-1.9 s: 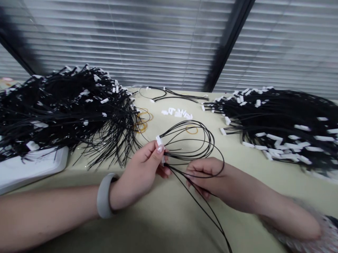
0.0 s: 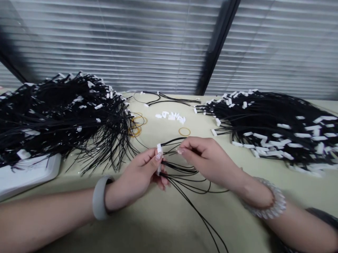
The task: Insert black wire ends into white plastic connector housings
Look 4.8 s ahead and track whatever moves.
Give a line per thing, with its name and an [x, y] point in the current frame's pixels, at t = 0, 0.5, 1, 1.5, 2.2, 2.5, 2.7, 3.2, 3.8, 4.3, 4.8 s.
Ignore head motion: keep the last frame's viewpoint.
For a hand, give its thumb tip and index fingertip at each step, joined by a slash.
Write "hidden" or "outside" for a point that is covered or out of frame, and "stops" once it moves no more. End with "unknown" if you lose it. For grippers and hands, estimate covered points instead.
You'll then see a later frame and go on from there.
black wire bundle with white connectors: [183, 169] [182, 168] [183, 168] [182, 169] [184, 163] [184, 158] [183, 158] [183, 155] [182, 154] [184, 157] [183, 158]
right hand: [179, 150]/[182, 159] [178, 152]/[181, 160] [177, 153]/[180, 162] [176, 154]/[181, 164] [191, 150]/[186, 150] [193, 142]/[183, 137] [198, 140]/[191, 131] [204, 154]/[214, 158] [201, 145]/[206, 137] [196, 145]/[195, 144] [203, 145]/[209, 154]

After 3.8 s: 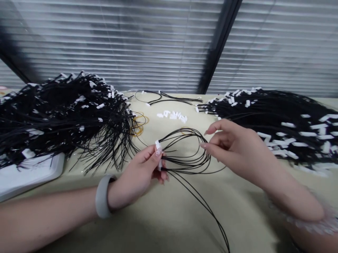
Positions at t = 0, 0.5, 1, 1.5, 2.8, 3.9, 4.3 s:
black wire bundle with white connectors: [185, 153] [187, 156] [186, 157] [184, 157] [187, 156] [184, 150] [184, 146]
right hand: [204, 144]/[209, 136] [198, 144]/[197, 143] [206, 144]/[212, 153] [203, 155]/[205, 161] [207, 147]/[198, 147] [191, 193]/[206, 198] [175, 207]/[182, 221]

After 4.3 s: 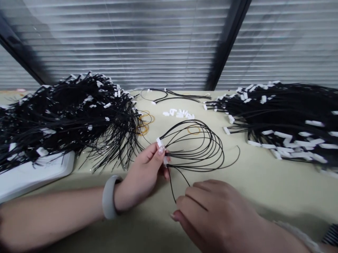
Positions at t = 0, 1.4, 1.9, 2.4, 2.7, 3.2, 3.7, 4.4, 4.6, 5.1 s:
black wire bundle with white connectors: [192, 148] [188, 142] [186, 143] [188, 148] [187, 163] [188, 166] [188, 167] [191, 171] [192, 174] [192, 183]
left hand: [165, 147]/[168, 156] [162, 145]/[165, 151] [162, 143]/[164, 153] [167, 146]/[167, 158] [169, 153]/[171, 163] [172, 154]/[172, 166] [173, 156]/[174, 167] [173, 156]/[175, 168] [174, 157]/[174, 170] [177, 160]/[174, 175]

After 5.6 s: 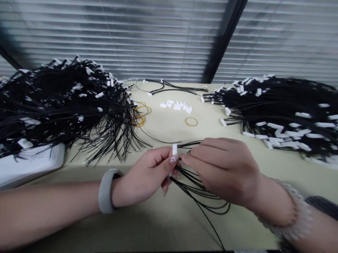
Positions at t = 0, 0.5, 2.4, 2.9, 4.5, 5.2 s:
black wire bundle with white connectors: [195, 180] [191, 140] [197, 158] [195, 168] hidden [193, 147]
left hand: [180, 156]/[178, 169] [166, 137]/[168, 148] [174, 140]/[171, 154] [175, 143]/[173, 155] unknown

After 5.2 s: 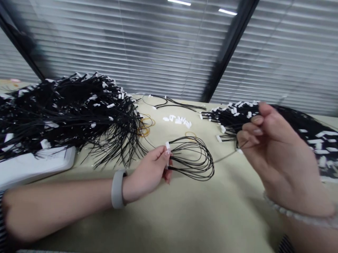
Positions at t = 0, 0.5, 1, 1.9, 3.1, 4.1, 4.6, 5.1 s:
black wire bundle with white connectors: [191, 157] [192, 173] [191, 175] [199, 185] [256, 172] [259, 133] hidden hidden
left hand: [173, 150]/[172, 161] [176, 155]/[174, 167] [178, 158]/[175, 170] [182, 166]/[181, 175] [192, 193]/[190, 193] [181, 221]/[202, 196] [188, 218]/[184, 226] [120, 125]/[113, 123]
right hand: [258, 115]/[259, 113] [190, 158]/[192, 168] [188, 160]/[193, 171] [195, 159]/[184, 157] outside [287, 112]/[279, 111] [316, 123]/[324, 126] [279, 122]/[305, 114]

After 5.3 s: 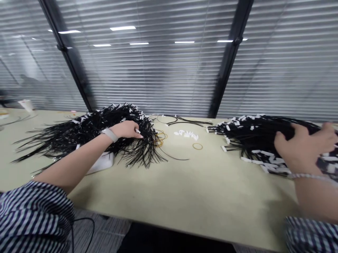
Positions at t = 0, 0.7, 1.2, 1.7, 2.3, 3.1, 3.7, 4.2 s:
black wire bundle with one white connector: [136, 133] [139, 75] [199, 135] [215, 170] [202, 166] [202, 165] [195, 166] [197, 164]
small white connector housing: hidden hidden hidden hidden [196, 132] [187, 145] [181, 159] [185, 163]
left hand: [143, 137]/[137, 133] [174, 70]/[175, 57] [185, 135]/[188, 130] [181, 160]/[184, 161] [181, 160]/[185, 161] [183, 159]/[182, 162] [185, 164]/[181, 167] [183, 164]/[182, 167]
right hand: [274, 128]/[285, 128] [201, 135]/[213, 115] [212, 138]/[204, 136] [223, 129]/[223, 120] [196, 136]/[198, 135] [185, 144]/[187, 145] [184, 154]/[179, 156] [187, 162]/[177, 157]

